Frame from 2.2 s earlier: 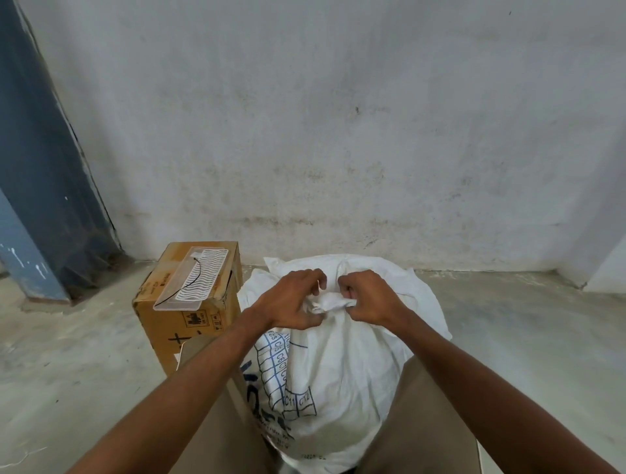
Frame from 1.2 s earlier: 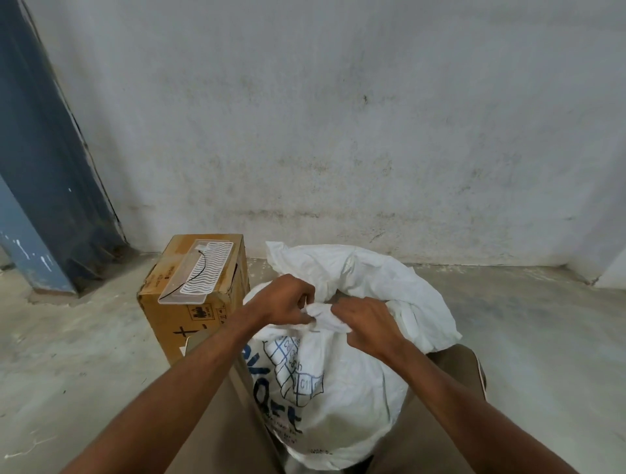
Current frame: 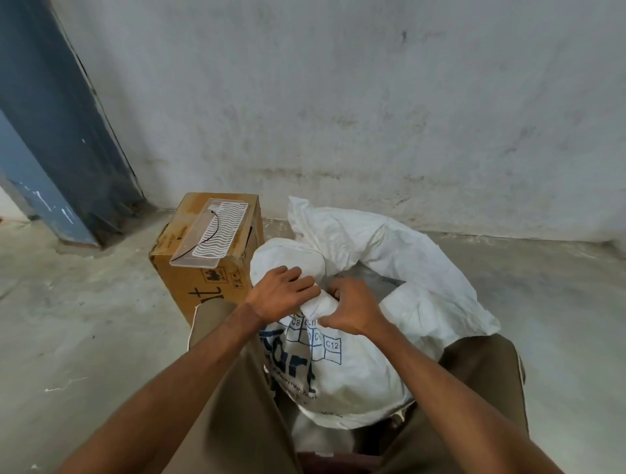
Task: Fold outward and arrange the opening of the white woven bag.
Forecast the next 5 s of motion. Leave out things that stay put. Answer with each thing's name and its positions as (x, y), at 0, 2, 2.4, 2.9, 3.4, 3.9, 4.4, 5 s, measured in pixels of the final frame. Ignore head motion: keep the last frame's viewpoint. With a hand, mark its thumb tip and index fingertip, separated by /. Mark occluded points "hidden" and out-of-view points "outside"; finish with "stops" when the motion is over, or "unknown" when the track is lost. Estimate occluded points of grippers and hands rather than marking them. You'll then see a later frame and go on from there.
white woven sack with blue print: (360, 308) (351, 297) (357, 298) (355, 298) (354, 293) (350, 305) (345, 313) (348, 311)
left hand: (295, 293)/(310, 289) (268, 269)/(283, 270) (281, 275)/(284, 285) (288, 253)/(285, 267) (259, 256)/(278, 263) (281, 271)/(285, 269) (293, 282)/(289, 266) (291, 273)/(274, 248)
right hand: (319, 322)/(331, 307) (291, 320)/(305, 307) (300, 321)/(302, 309) (291, 326)/(297, 304) (289, 319)/(295, 300) (303, 277)/(284, 255) (310, 270)/(296, 250) (316, 254)/(314, 241)

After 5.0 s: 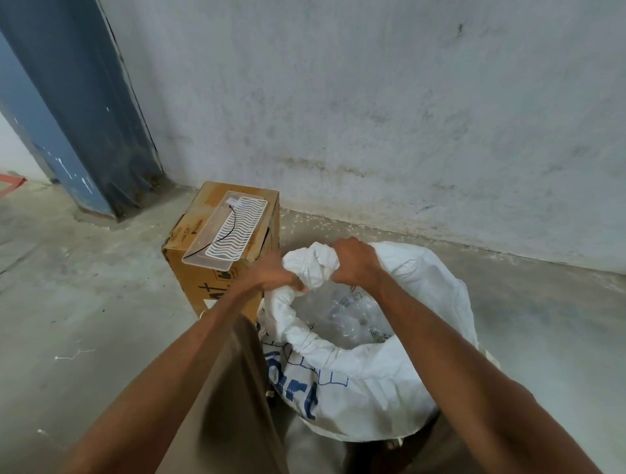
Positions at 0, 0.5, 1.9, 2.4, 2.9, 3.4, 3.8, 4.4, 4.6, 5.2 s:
white woven sack with blue print: (362, 340) (360, 332) (365, 341) (364, 336) (366, 336) (369, 336) (374, 340) stops
left hand: (307, 293)/(291, 260) (315, 275)/(308, 269) (351, 281)/(354, 249) (355, 271)/(358, 248) (386, 269)/(375, 260) (399, 275)/(411, 255) (399, 285)/(407, 266) (426, 274)/(422, 270) (445, 268)/(448, 270) (459, 284)/(460, 289)
right hand: (335, 273)/(335, 258) (342, 283)/(335, 246) (376, 283)/(381, 269) (398, 278)/(403, 265) (403, 292)/(421, 261) (408, 284)/(412, 275) (422, 298)/(440, 285) (451, 287)/(458, 297) (454, 275)/(444, 281) (471, 290)/(456, 294)

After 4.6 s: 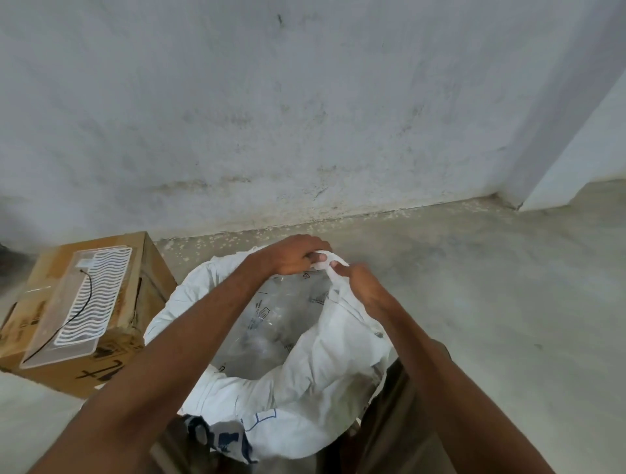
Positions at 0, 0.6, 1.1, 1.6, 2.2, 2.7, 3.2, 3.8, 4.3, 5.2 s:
white woven sack with blue print: (276, 357) (279, 357) (274, 355) (272, 356) (271, 360) (269, 378) (271, 393) (272, 389) (272, 380) (276, 372)
left hand: (324, 258)/(329, 258) (339, 270)/(344, 273) (335, 264)/(332, 275) (335, 263)/(326, 273) (337, 337)/(333, 307) (322, 343)/(317, 342) (336, 378)/(326, 351) (314, 379)/(312, 355) (296, 382)/(294, 372) (271, 398)/(283, 404)
right hand: (332, 263)/(328, 271) (352, 270)/(342, 279) (346, 275)/(345, 290) (349, 263)/(340, 280) (382, 291)/(355, 276) (352, 287)/(347, 304) (373, 330)/(350, 323) (347, 361)/(337, 346) (329, 396)/(318, 339) (307, 408)/(295, 372)

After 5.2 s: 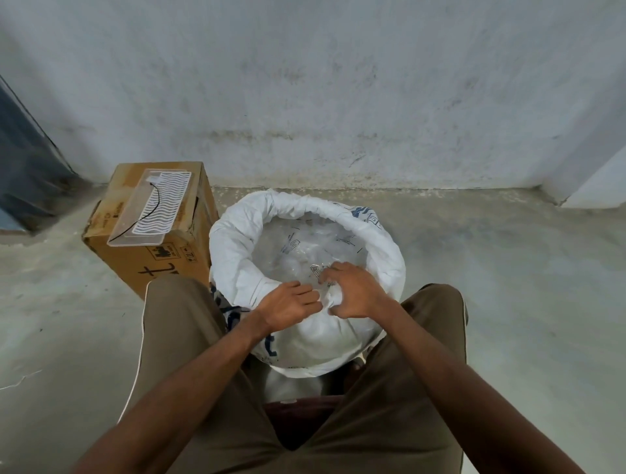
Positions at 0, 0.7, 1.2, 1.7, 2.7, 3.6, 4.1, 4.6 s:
white woven sack with blue print: (307, 281) (308, 279) (308, 279) (309, 278) (306, 275) (303, 270) stops
left hand: (301, 300)/(310, 307) (281, 309)/(288, 300) (266, 320)/(291, 292) (262, 300)/(266, 298) (213, 275)/(228, 275) (226, 269)/(228, 275) (222, 248)/(225, 253) (225, 243)/(212, 234)
right hand: (330, 312)/(323, 285) (318, 317)/(319, 285) (321, 317)/(318, 305) (284, 318)/(291, 293) (248, 311)/(260, 290) (241, 312)/(250, 293) (252, 318)/(249, 293) (252, 313)/(247, 289)

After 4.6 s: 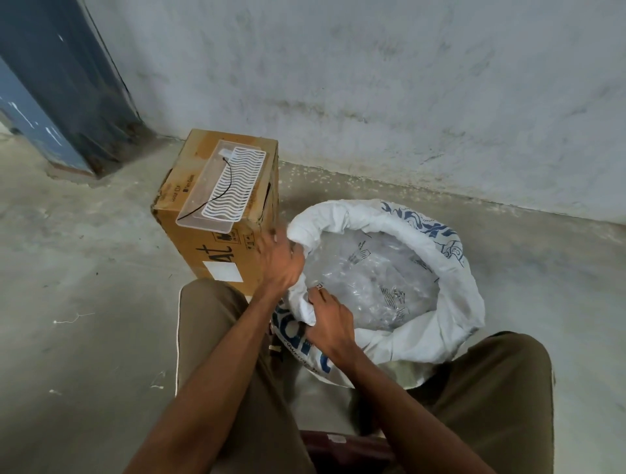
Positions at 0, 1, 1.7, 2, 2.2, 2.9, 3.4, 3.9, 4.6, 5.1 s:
left hand: (295, 245)/(281, 230) (305, 236)/(303, 248) (325, 237)/(320, 230) (318, 229)/(311, 239) (326, 227)/(321, 219) (360, 201)/(357, 209) (408, 216)/(413, 198) (410, 200)/(399, 208) (436, 210)/(432, 212) (470, 241)/(473, 239)
right hand: (311, 328)/(309, 299) (332, 268)/(330, 244) (337, 241)/(334, 230) (369, 226)/(378, 218) (377, 227)/(382, 231) (407, 216)/(417, 219) (431, 206)/(426, 215) (443, 226)/(452, 228) (461, 222)/(460, 232) (475, 255)/(475, 255)

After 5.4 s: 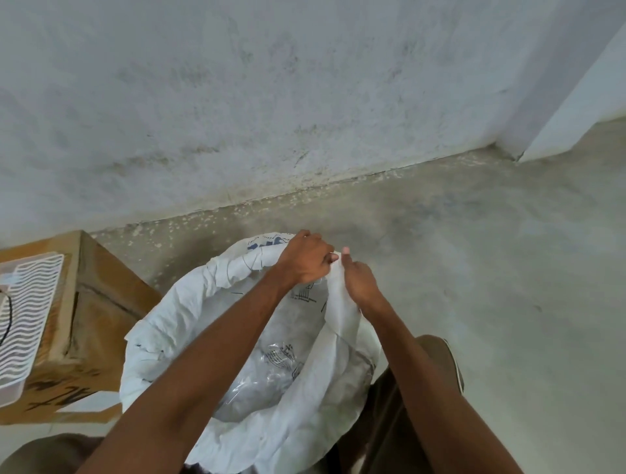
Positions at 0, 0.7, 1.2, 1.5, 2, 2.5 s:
white woven sack with blue print: (256, 356) (254, 357) (254, 367) (255, 374) (259, 383) (255, 398)
left hand: (330, 254)/(322, 262) (323, 282)/(319, 269) (357, 363)/(344, 353) (319, 362)/(325, 353) (251, 381)/(254, 363) (247, 382)/(245, 348)
right hand: (345, 249)/(339, 272) (362, 284)/(343, 283) (351, 284)/(352, 296) (352, 316)/(370, 303) (328, 384)/(331, 348) (310, 382)/(314, 339)

